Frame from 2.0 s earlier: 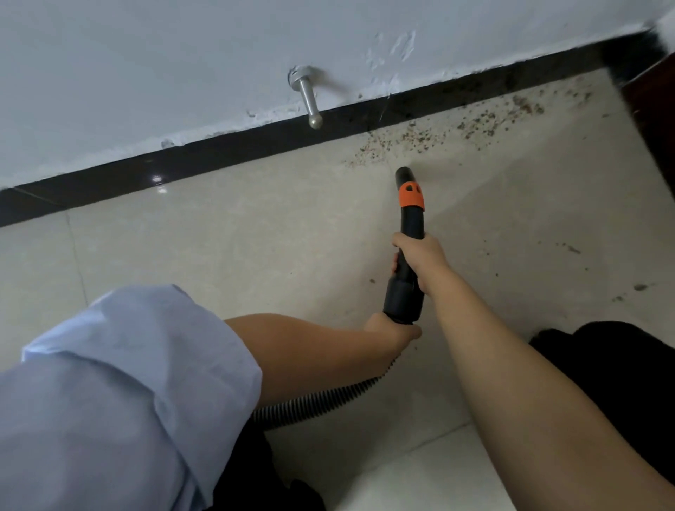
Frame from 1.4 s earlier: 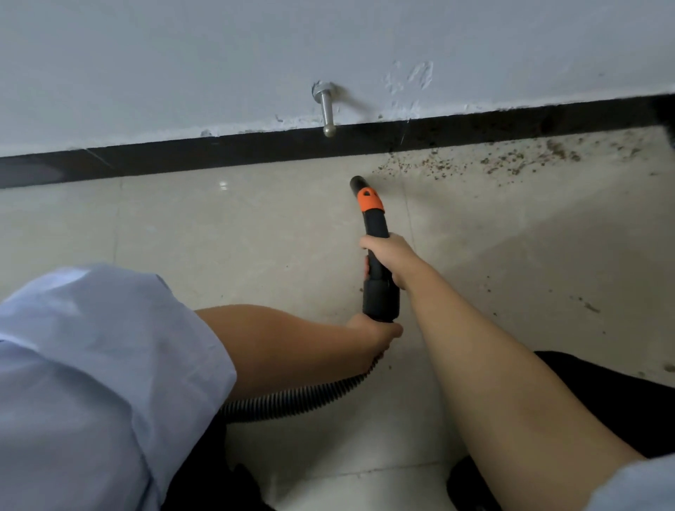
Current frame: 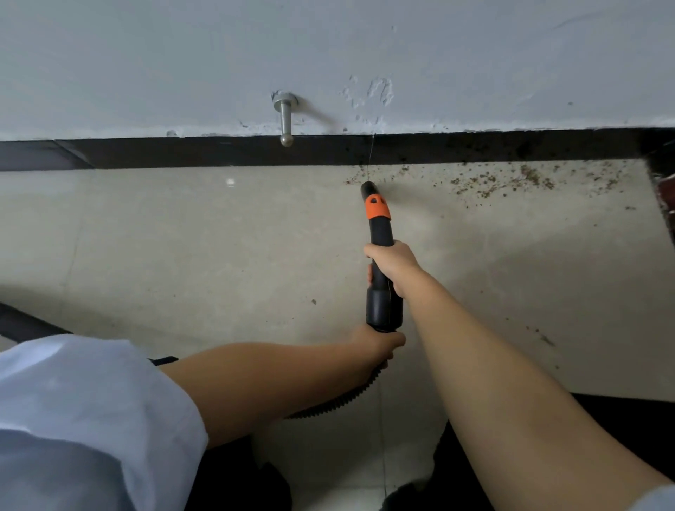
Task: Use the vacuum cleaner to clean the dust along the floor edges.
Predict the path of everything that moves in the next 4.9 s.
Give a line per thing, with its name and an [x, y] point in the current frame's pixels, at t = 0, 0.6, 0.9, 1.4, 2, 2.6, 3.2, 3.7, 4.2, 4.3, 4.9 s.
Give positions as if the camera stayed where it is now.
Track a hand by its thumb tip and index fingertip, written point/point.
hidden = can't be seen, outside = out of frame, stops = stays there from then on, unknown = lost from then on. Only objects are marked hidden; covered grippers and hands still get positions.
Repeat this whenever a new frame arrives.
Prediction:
black vacuum hose with orange-trimmed handle: [384, 297] [397, 281] [416, 266] [379, 268] [408, 287] [441, 325] [462, 307] [526, 308] [521, 300] [514, 301] [511, 285]
left hand: [404, 343]/[394, 331] [404, 324]/[389, 315] [426, 311]/[414, 301] [394, 310]/[387, 302] [418, 334]/[408, 322] [435, 370]/[429, 357] [466, 356]/[454, 343] [540, 353]/[524, 344] [534, 345]/[533, 338] [528, 346]/[526, 340] [522, 326]/[507, 317]
right hand: [367, 258]/[372, 255] [391, 240]/[397, 240] [403, 229]/[409, 227] [364, 232]/[370, 228] [395, 247]/[400, 246] [445, 281]/[452, 284] [453, 264]/[461, 265] [517, 264]/[527, 264] [505, 257]/[508, 256] [496, 259]/[498, 257] [505, 242]/[510, 241]

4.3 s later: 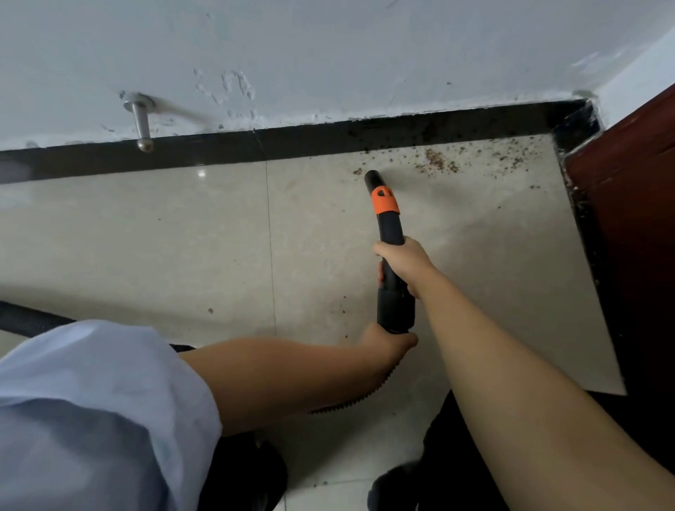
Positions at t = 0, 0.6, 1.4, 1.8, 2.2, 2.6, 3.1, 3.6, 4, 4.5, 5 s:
black vacuum hose with orange-trimmed handle: [395, 298] [397, 280] [413, 269] [392, 271] [436, 254] [401, 261] [360, 264] [413, 282] [471, 303] [441, 326] [434, 347]
left hand: [412, 342]/[406, 337] [406, 322]/[398, 312] [425, 312]/[419, 304] [409, 313]/[404, 305] [446, 294]/[436, 285] [417, 302]/[413, 293] [387, 300]/[380, 293] [419, 324]/[417, 316] [465, 344]/[464, 334] [446, 372]/[443, 365] [435, 398]/[430, 387]
right hand: [376, 255]/[380, 253] [389, 236]/[394, 235] [400, 228]/[406, 225] [375, 231]/[379, 227] [424, 213]/[432, 211] [384, 221]/[389, 217] [332, 227]/[335, 222] [403, 237]/[409, 236] [478, 258]/[490, 260] [433, 275]/[441, 276] [435, 295]/[442, 298]

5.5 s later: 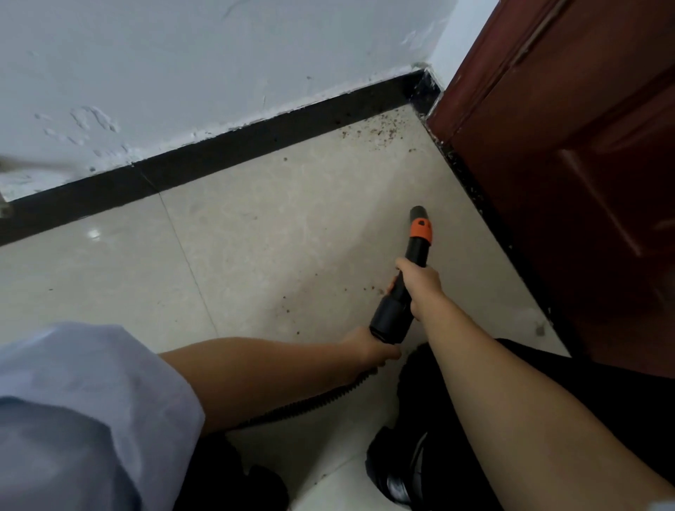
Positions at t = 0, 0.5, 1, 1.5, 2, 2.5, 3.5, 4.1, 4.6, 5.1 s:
black vacuum hose with orange-trimmed handle: [394, 310] [417, 248] [413, 225] [430, 223] [413, 245] [408, 224] [380, 231] [411, 196] [412, 190] [403, 208]
left hand: [399, 354]/[392, 344] [423, 285]/[414, 276] [421, 261]/[406, 258] [438, 257]/[430, 249] [426, 281]/[422, 271] [416, 259]/[410, 252] [393, 266]/[390, 261] [418, 228]/[411, 222] [422, 220]/[416, 214] [416, 242]/[410, 236]
right hand: [392, 270]/[399, 270] [411, 213]/[415, 215] [410, 189]/[414, 194] [419, 191]/[424, 192] [395, 208]/[402, 206] [398, 187]/[404, 187] [362, 195]/[366, 192] [403, 162]/[408, 163] [397, 155]/[403, 155] [385, 175]/[391, 173]

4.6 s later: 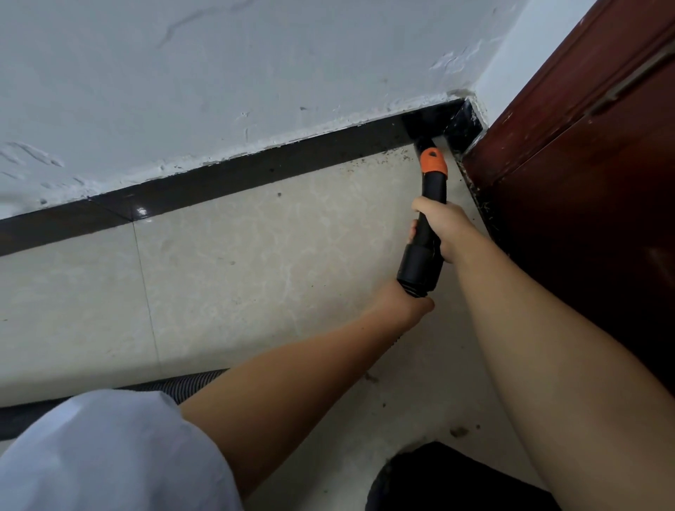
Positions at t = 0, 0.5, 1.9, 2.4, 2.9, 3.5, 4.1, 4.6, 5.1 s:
black vacuum hose with orange-trimmed handle: [422, 260] [404, 286] [397, 249] [400, 256] [366, 292] [350, 303] [426, 287] [399, 280] hidden
left hand: [428, 304]/[421, 294] [414, 334]/[407, 324] [399, 295]/[390, 284] [403, 304]/[397, 296] [385, 344]/[377, 337] [359, 359]/[352, 347] [418, 337]/[413, 323] [389, 337]/[383, 319] unknown
right hand: [409, 212]/[417, 212] [388, 238]/[395, 236] [394, 203]/[400, 204] [392, 210]/[398, 211] [343, 246]/[349, 246] [336, 253]/[342, 257] [429, 242]/[438, 245] [402, 227]/[407, 232] unknown

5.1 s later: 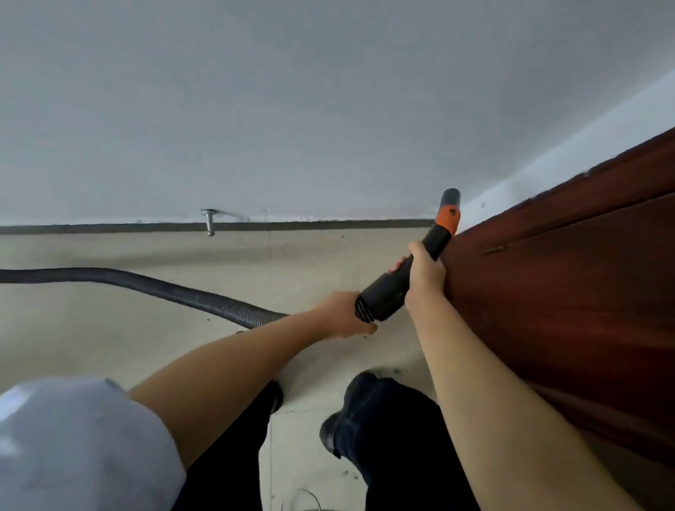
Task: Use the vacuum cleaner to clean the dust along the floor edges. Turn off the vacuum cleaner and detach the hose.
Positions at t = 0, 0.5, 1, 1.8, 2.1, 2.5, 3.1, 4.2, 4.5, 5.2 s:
black vacuum hose with orange-trimmed handle: [388, 291] [86, 256] hidden hidden hidden outside outside outside hidden outside
left hand: [375, 328]/[368, 319] outside unknown

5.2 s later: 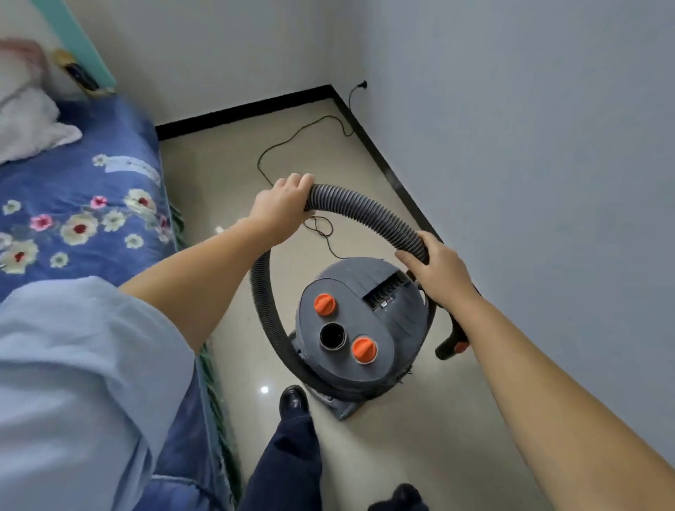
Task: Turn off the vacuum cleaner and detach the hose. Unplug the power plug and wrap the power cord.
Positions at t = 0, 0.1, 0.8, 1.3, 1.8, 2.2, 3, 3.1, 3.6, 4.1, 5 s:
black vacuum hose with orange-trimmed handle: [364, 209] [378, 216] [395, 290] [401, 308] [396, 289] [362, 268] [362, 268] [362, 268] hidden hidden hidden
left hand: [313, 206]/[306, 183] [331, 202]/[325, 182] [384, 257]/[386, 252] [414, 277]/[398, 262] [398, 249]/[393, 243] [334, 172]/[331, 173] [204, 61]/[206, 61] [211, 43]/[213, 44] outside outside [356, 69]/[365, 64]
right hand: [396, 250]/[405, 236] [401, 242]/[412, 233] [423, 286]/[424, 287] [416, 287]/[417, 297] [438, 257]/[442, 259] [376, 195]/[379, 203] [265, 86]/[275, 90] [264, 63]/[272, 68] [279, 9]/[287, 17] outside/[312, 6] [364, 81]/[357, 88]

